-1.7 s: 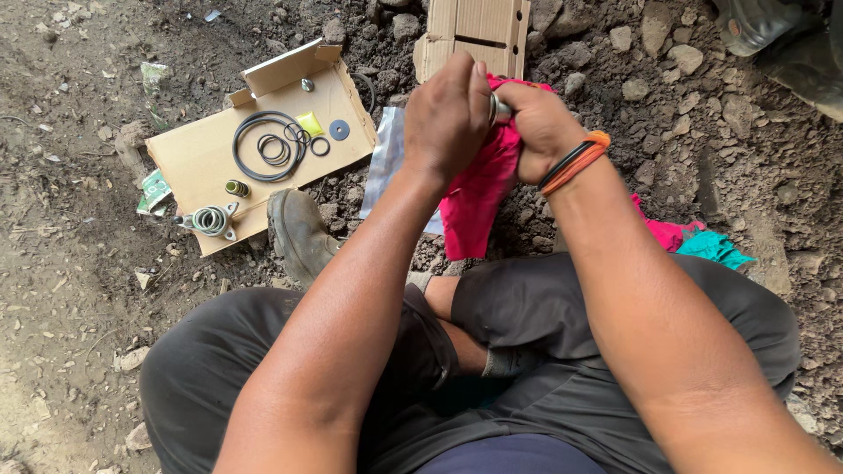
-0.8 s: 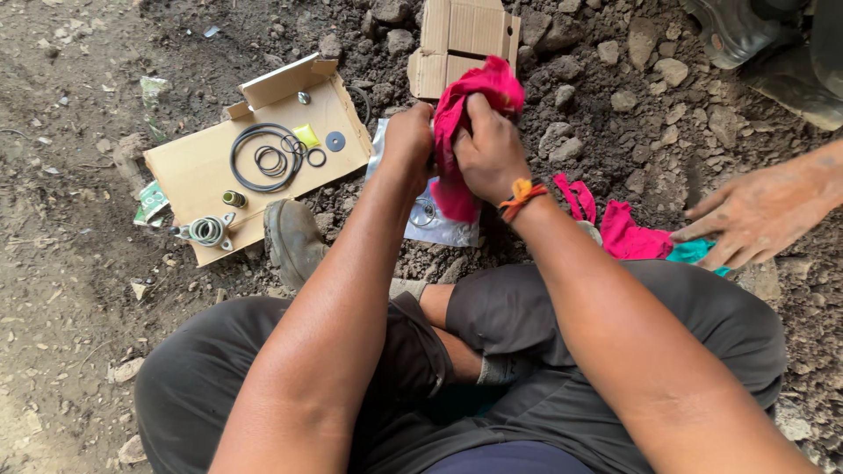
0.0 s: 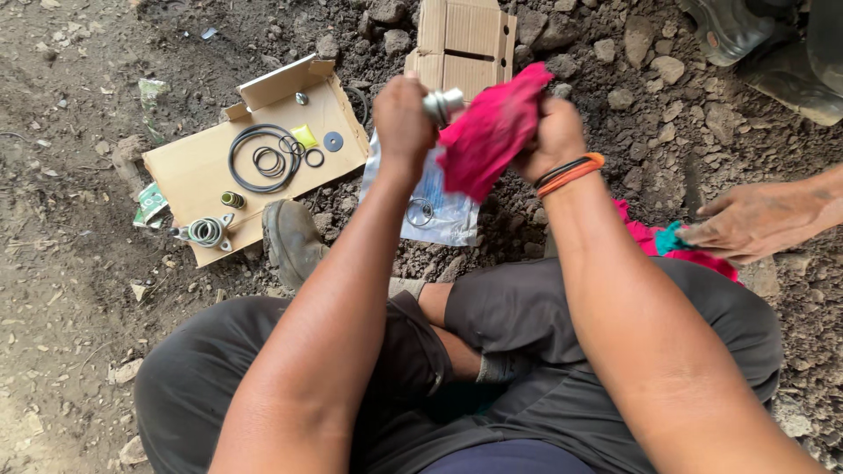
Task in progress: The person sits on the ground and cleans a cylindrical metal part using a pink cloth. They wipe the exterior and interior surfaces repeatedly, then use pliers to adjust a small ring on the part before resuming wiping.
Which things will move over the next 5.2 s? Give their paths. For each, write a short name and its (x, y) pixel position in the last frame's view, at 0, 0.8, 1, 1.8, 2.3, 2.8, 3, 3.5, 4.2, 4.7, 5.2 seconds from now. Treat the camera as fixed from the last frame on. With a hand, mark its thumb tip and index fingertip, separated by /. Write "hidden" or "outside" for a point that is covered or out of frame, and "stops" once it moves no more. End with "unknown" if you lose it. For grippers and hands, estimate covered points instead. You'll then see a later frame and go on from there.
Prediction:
cylindrical metal part: (441, 105) (445, 104) (460, 121) (482, 101) (550, 72) (476, 115) (451, 129) (417, 117) (473, 134) (434, 124) hidden
pink cloth: (491, 132) (456, 166) (466, 166) (492, 94) (504, 103) (461, 111) (456, 109) (438, 98) (479, 115) (449, 113) (465, 91)
left hand: (411, 72)/(426, 93) (430, 82)/(442, 94) (444, 88)/(456, 98) (473, 84)/(463, 73) (438, 111)/(454, 92) (443, 55)/(459, 83) (435, 61)/(446, 93) (391, 65)/(427, 80) (460, 89)/(472, 110) (432, 79)/(447, 95) (456, 83)/(463, 119)
right hand: (524, 84)/(520, 99) (464, 113)/(449, 97) (480, 108)/(465, 89) (491, 84)/(477, 84) (568, 51)/(546, 44) (454, 114)/(451, 105) (470, 110)/(458, 105) (442, 114)/(448, 96) (495, 94)/(475, 93) (452, 111)/(451, 86) (477, 98)/(478, 113)

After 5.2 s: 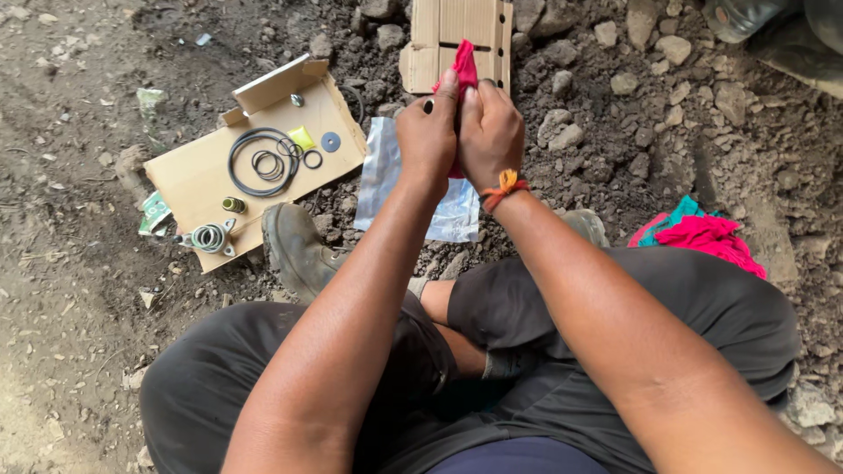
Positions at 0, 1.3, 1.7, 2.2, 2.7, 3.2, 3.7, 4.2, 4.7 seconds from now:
cylindrical metal part: hidden (398, 74) (440, 100) (497, 50) (534, 39) (475, 58) (460, 68) (467, 64) (476, 59)
pink cloth: (460, 86) (451, 117) (448, 141) (487, 115) (503, 101) (470, 105) (460, 117) (458, 103) (479, 106)
left hand: (450, 79)/(459, 115) (349, 55)/(408, 70) (408, 56)/(441, 94) (496, 105)/(479, 64) (471, 84)/(457, 83) (463, 61)/(450, 44) (437, 44)/(432, 62) (406, 34)/(402, 66) (482, 77)/(470, 71)
right hand: (472, 93)/(474, 108) (469, 89)/(476, 75) (436, 118)/(450, 71) (511, 49)/(489, 62) (558, 37)/(516, 57) (475, 71)/(449, 66) (475, 90)/(451, 59) (488, 71)/(444, 78) (482, 71)/(471, 56)

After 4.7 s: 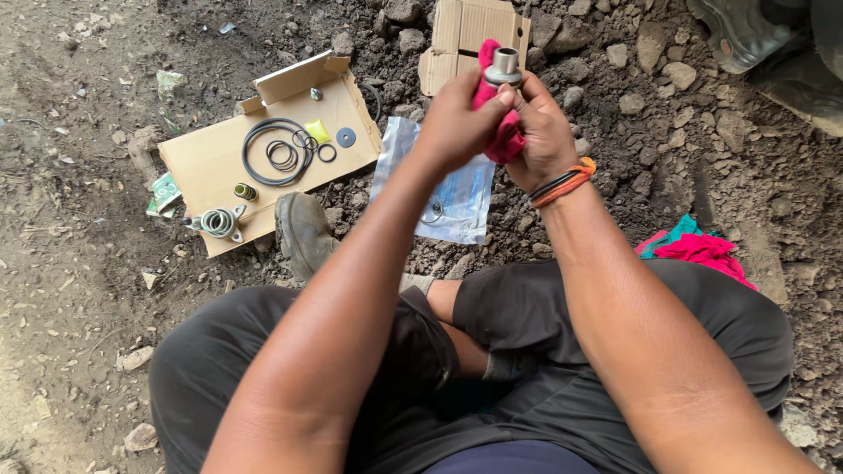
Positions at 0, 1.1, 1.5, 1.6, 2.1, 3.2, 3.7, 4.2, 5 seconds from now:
cylindrical metal part: (502, 74) (502, 78) (465, 85) (441, 80) (438, 87) (476, 106) (440, 101) (481, 130) (429, 106)
pink cloth: (501, 118) (487, 119) (469, 135) (453, 126) (474, 111) (493, 156) (473, 131) (496, 150) (491, 119)
left hand: (507, 92)/(494, 85) (473, 68)/(479, 71) (477, 91)/(472, 81) (454, 82)/(449, 78) (435, 65)/(432, 78) (504, 96)/(479, 104) (460, 84)/(457, 81) (490, 139)/(484, 111) (417, 63)/(439, 96)
right hand: (507, 85)/(498, 71) (532, 72)/(487, 78) (523, 82)/(467, 81) (516, 82)/(468, 80) (493, 102)/(476, 99) (499, 100)/(481, 111) (492, 91)/(477, 81) (503, 100)/(494, 109) (514, 79)/(511, 77)

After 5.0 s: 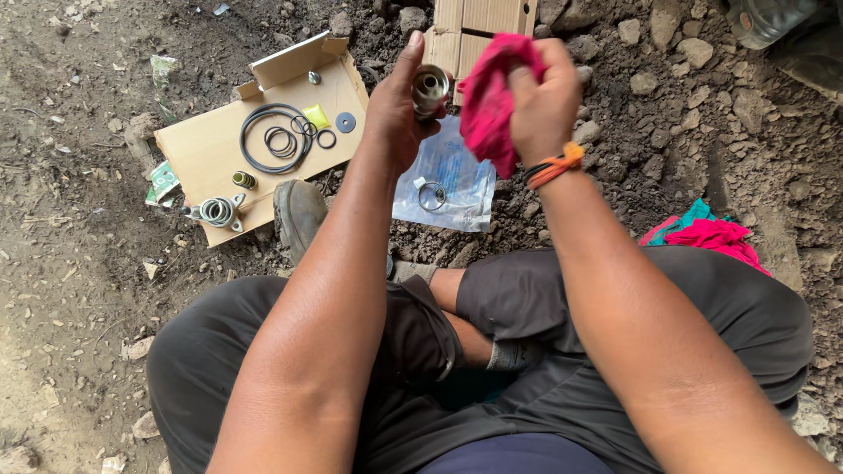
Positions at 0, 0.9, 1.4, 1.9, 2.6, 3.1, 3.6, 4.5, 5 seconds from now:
cylindrical metal part: (428, 90) (438, 114) (438, 126) (433, 122) (439, 117) hidden hidden (448, 105) (440, 96)
pink cloth: (493, 103) (473, 165) (457, 162) (447, 161) (479, 154) (475, 174) (475, 171) (454, 167) (444, 154)
left hand: (415, 44)/(439, 78) (436, 84)/(456, 96) (435, 93)/(443, 109) (432, 92)/(437, 112) (434, 90)/(438, 107) (439, 88)/(444, 109) (447, 91)/(450, 116) (435, 75)/(441, 100) (420, 66)/(426, 91)
right hand: (516, 59)/(514, 57) (490, 112)/(498, 124) (448, 122)/(453, 118) (460, 127)/(452, 116) (493, 94)/(486, 101) (460, 118)/(458, 107) (465, 115)/(466, 105) (464, 102)/(469, 98) (459, 127)/(452, 108)

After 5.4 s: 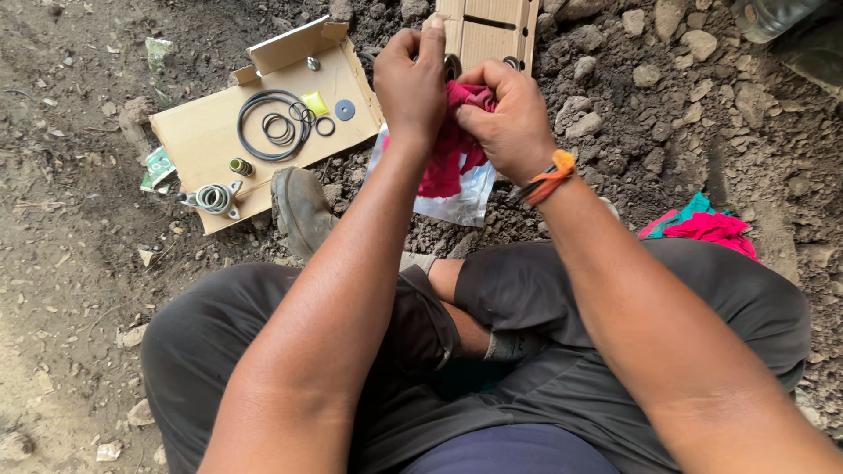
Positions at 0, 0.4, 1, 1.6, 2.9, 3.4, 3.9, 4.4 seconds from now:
cylindrical metal part: (449, 68) (455, 80) (460, 83) hidden (455, 79) (426, 82) (454, 93) (480, 103)
pink cloth: (450, 142) (466, 135) (472, 139) (476, 155) (529, 106) (509, 148) (453, 115) (495, 136)
left hand: (434, 25)/(436, 48) (453, 110)/(470, 80) (459, 100)/(454, 71) (468, 95)/(459, 77) (483, 112)/(477, 65) (437, 62)/(438, 50) (432, 38)/(456, 65) (469, 56)/(491, 77)
right hand: (458, 109)/(454, 93) (496, 103)/(481, 90) (492, 98)/(481, 87) (488, 108)/(483, 101) (545, 59)/(542, 42) (513, 82)/(516, 80) (458, 77)/(472, 56) (519, 62)/(523, 69)

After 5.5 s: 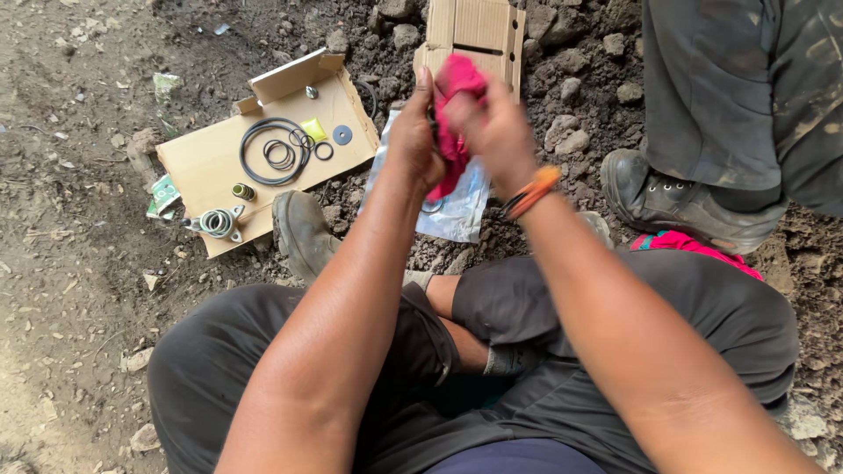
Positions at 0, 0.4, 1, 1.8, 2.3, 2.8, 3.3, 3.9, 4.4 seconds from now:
cylindrical metal part: (460, 125) (455, 126) (404, 119) (419, 124) (440, 127) (441, 124) (442, 128) stops
pink cloth: (454, 121) (480, 129) (480, 152) (474, 164) (473, 189) (471, 193) stops
left hand: (420, 71)/(461, 82) (443, 75)/(470, 92) (427, 121)/(410, 106) (434, 138)/(419, 110) (451, 140)/(439, 114) (454, 139)/(439, 95) (456, 143)/(440, 104) (461, 147)/(444, 115) (463, 140)/(444, 122)
right hand: (462, 107)/(482, 71) (469, 101)/(479, 96) (474, 126)/(493, 119) (472, 147)/(483, 128) (461, 127)/(471, 118) (456, 138)/(451, 109) (461, 135)/(453, 113) (464, 137)/(454, 120) (467, 131)/(456, 118)

